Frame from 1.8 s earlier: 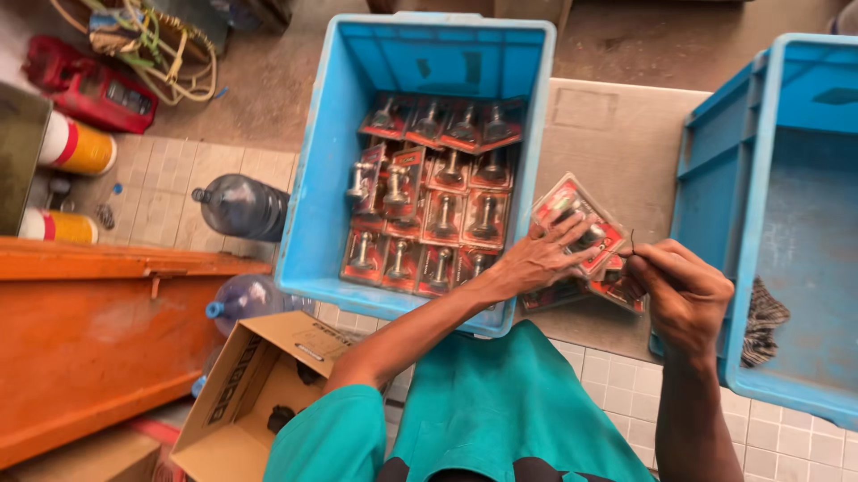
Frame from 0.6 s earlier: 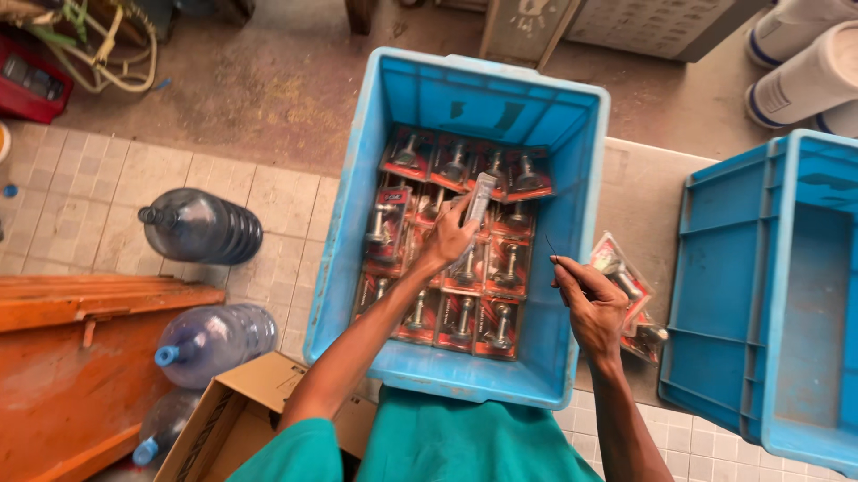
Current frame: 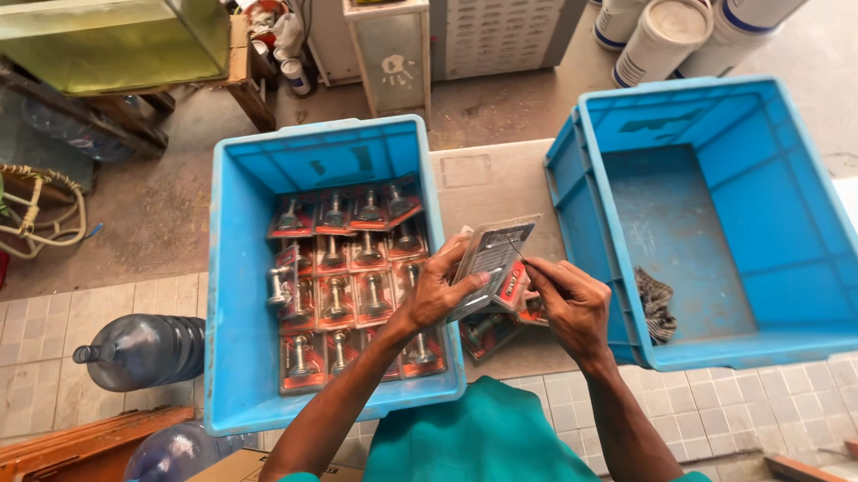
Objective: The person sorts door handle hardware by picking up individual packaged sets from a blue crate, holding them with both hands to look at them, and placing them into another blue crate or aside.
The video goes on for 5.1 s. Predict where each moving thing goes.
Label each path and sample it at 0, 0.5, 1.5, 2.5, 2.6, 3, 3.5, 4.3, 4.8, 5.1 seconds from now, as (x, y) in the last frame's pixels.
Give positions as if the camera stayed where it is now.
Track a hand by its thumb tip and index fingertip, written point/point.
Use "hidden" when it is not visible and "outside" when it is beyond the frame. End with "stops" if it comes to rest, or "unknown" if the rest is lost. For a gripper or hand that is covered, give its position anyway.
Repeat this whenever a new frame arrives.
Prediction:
orange door hardware blister pack: (488, 268) (581, 291) (568, 292) (574, 296) (573, 299) (583, 304) (577, 299) (565, 293) (589, 294) (594, 297)
thin dark wire: (516, 250) (562, 265) hidden hidden hidden hidden hidden hidden hidden hidden
left hand: (491, 280)/(495, 243) (528, 296)/(533, 262) (534, 286)/(563, 272) (547, 296)/(570, 281) (553, 299)/(573, 282) (555, 298)/(573, 282) (551, 294)/(571, 277) (552, 296)/(568, 277) (553, 302)/(568, 286) (560, 305)/(574, 292)
right hand: (527, 265)/(522, 262) (571, 276)/(566, 273) (557, 281)/(552, 270) (571, 282)/(561, 274) (567, 285)/(560, 275) (571, 287)/(567, 277) (571, 287)/(568, 283) (569, 285)/(559, 266) (567, 292)/(608, 249) (577, 288)/(578, 279)

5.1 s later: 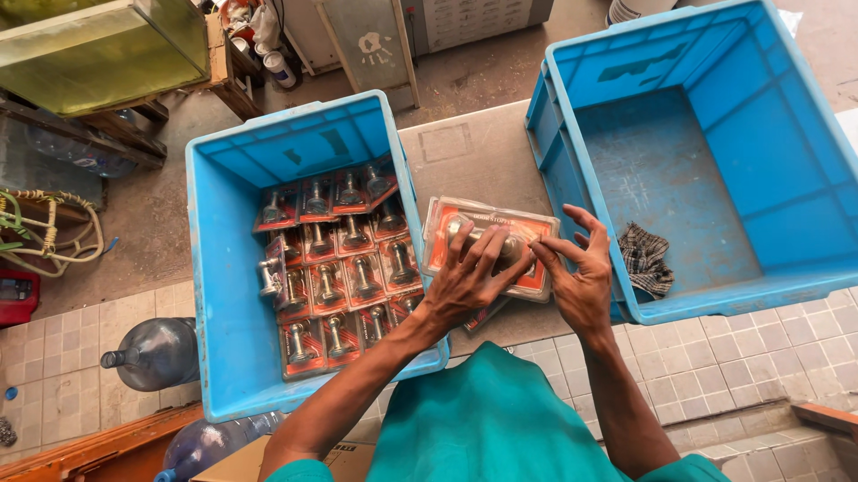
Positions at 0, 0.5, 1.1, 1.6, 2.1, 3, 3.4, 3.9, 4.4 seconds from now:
orange door hardware blister pack: (491, 248) (503, 265) (502, 275) (477, 279) hidden hidden hidden hidden hidden
orange door hardware blister pack: (271, 274) (271, 274) (271, 274) (271, 274) (271, 274) (273, 249) (383, 214) (466, 219) (463, 225)
thin dark wire: hidden (559, 224) (562, 221) (509, 246) (408, 258) (364, 254) (462, 236) (508, 236) (502, 236)
left hand: (519, 266)/(531, 251) (518, 276)/(531, 245) (533, 282)/(510, 245) (505, 284)/(484, 249) (361, 279)/(358, 257) (291, 260)/(282, 233) (396, 237)/(400, 202) (461, 246)/(475, 208) (460, 253)/(472, 214)
right hand: (534, 247)/(536, 238) (558, 232)/(551, 233) (563, 222)/(553, 225) (516, 245)/(509, 250) (418, 259)/(409, 258) (374, 266)/(372, 259) (472, 246)/(471, 240) (516, 249)/(514, 242) (509, 248)/(507, 241)

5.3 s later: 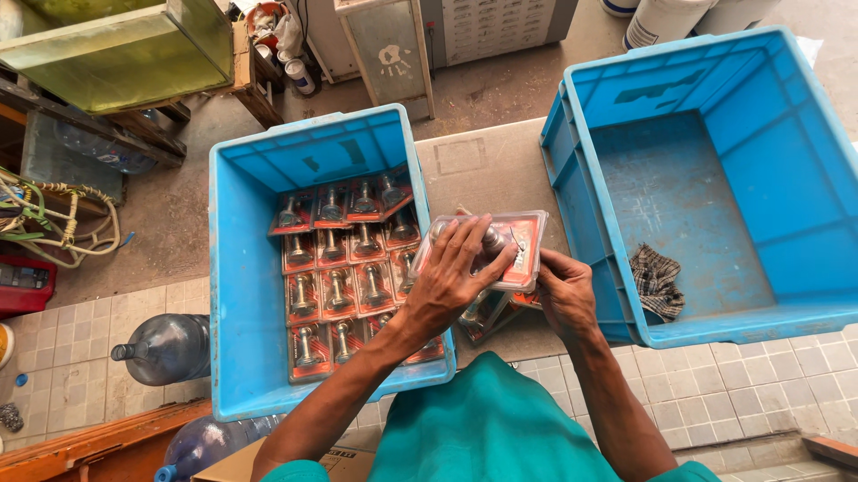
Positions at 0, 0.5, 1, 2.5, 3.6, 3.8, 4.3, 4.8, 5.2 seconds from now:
orange door hardware blister pack: (483, 249) (493, 243) (512, 235) (505, 260) (496, 249) stops
orange door hardware blister pack: (394, 193) (394, 193) (394, 193) (394, 193) (400, 192) (396, 182) (453, 228) (465, 253) (463, 249)
thin dark wire: (530, 247) (535, 244) hidden hidden (420, 230) (433, 206) (516, 195) (529, 234) (508, 246)
left hand: (491, 262)/(518, 247) (507, 262)/(532, 247) (518, 274)/(544, 265) (487, 270)/(503, 270) (407, 207)/(404, 190) (402, 204)/(394, 189) (431, 253)/(433, 250) (434, 262)/(454, 259) (427, 278)/(450, 252)
right hand: (525, 258)/(520, 244) (565, 258)/(565, 239) (542, 262)/(551, 252) (493, 293)/(488, 292) (428, 239)/(427, 233) (437, 228)/(436, 223) (505, 213)/(506, 210) (536, 241)/(540, 242) (512, 255)/(509, 252)

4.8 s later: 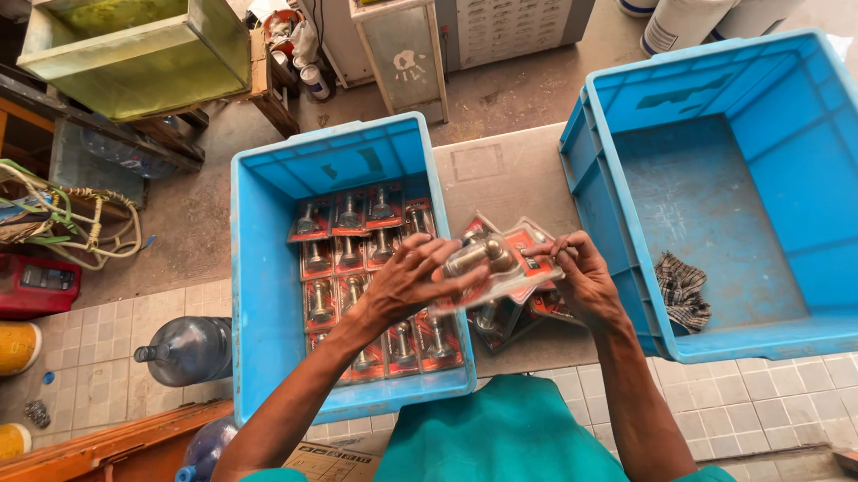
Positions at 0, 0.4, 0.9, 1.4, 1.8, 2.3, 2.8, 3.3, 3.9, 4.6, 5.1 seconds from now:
orange door hardware blister pack: (488, 266) (485, 263) (471, 266) (469, 258) (462, 253) (487, 251) (485, 257) (464, 257) (474, 254) (497, 250) (501, 247)
thin dark wire: (554, 246) (532, 259) hidden hidden hidden (515, 259) (511, 262) (514, 259) (519, 254) hidden hidden
left hand: (455, 274)/(477, 273) (449, 291)/(473, 265) (476, 259)/(509, 254) (488, 268)/(500, 259) (485, 267)/(498, 255) (478, 265)/(488, 243) (483, 270)/(492, 246) (472, 252)/(503, 248) (498, 265)/(511, 248) (515, 272)/(536, 259) (518, 264)/(537, 252)
right hand: (561, 254)/(566, 255) (536, 269)/(533, 265) (521, 282)/(520, 279) (533, 269)/(530, 266) (516, 272)/(511, 266) (519, 267)/(513, 267) (517, 267)/(511, 267) (511, 265)/(504, 262) (523, 272)/(526, 248) (520, 277)/(529, 248) (530, 267)/(540, 250)

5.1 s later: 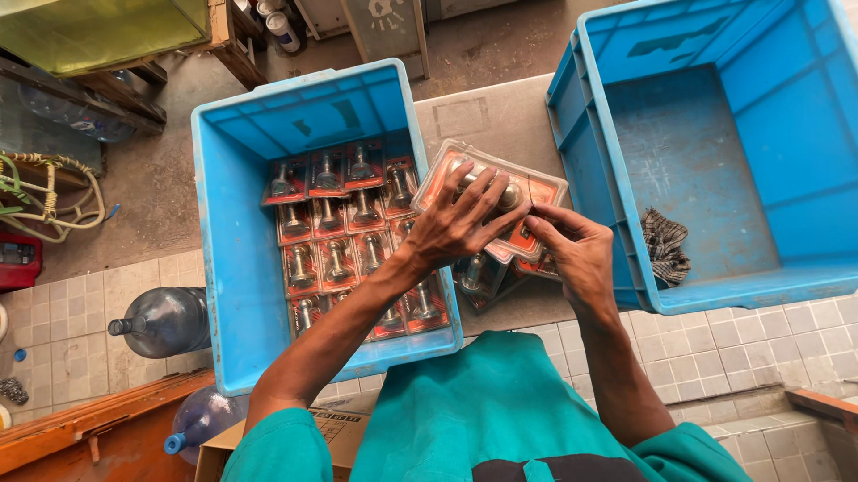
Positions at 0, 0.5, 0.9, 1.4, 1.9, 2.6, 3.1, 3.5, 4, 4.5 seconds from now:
orange door hardware blister pack: (491, 198) (506, 228) (537, 238) (527, 260) (538, 269) (525, 270) (522, 261) (522, 261) (522, 261) hidden
orange door hardware blister pack: (362, 165) (362, 165) (362, 165) (362, 165) (362, 165) (362, 165) (362, 165) (362, 165) (374, 171) (371, 180)
thin dark wire: hidden (552, 198) (566, 189) (543, 201) (546, 205) (510, 210) (487, 213) (409, 206) (398, 198) (435, 158)
left hand: (508, 217)/(528, 203) (517, 229)/(532, 206) (563, 289)/(545, 210) (537, 279)/(552, 215) (574, 267)/(523, 205) (514, 248)/(527, 224) (502, 248)/(511, 220) (367, 218)/(364, 192) (394, 178)/(390, 163) (371, 202)/(377, 180)
right hand: (520, 220)/(531, 202) (549, 204)/(551, 204) (559, 202)/(557, 198) (552, 209)/(553, 215) (552, 212)/(545, 208) (520, 242)/(513, 242) (497, 215)/(491, 211) (418, 209)/(409, 205) (404, 209)/(398, 204) (438, 180)/(431, 180)

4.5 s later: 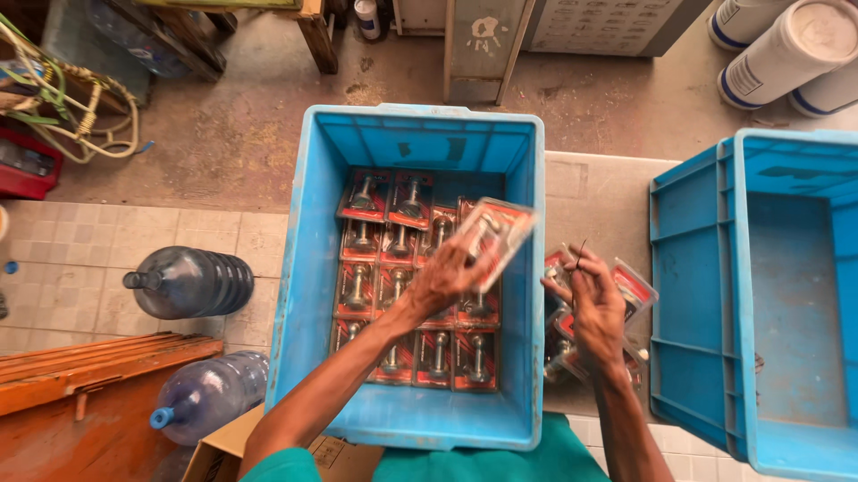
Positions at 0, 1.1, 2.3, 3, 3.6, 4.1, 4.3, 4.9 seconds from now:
orange door hardware blister pack: (491, 242) (573, 301) (603, 328) (611, 338) (614, 341) (614, 348) (625, 344) (635, 337)
thin dark wire: (581, 250) (635, 339) (635, 342) (635, 342) hidden hidden hidden hidden
left hand: (477, 260)/(499, 246) (564, 322)/(624, 314) (588, 347)/(610, 318) (590, 350)/(622, 330) (612, 346)/(666, 353) (651, 388)/(680, 369) (663, 379)/(695, 367) (658, 366)/(690, 351)
right hand: (577, 274)/(569, 272) (632, 346)/(627, 340) (645, 359)/(638, 346) (643, 355)/(634, 343) (656, 352)/(644, 338) (663, 358)/(677, 332) (669, 366)/(690, 339) (674, 348)/(678, 332)

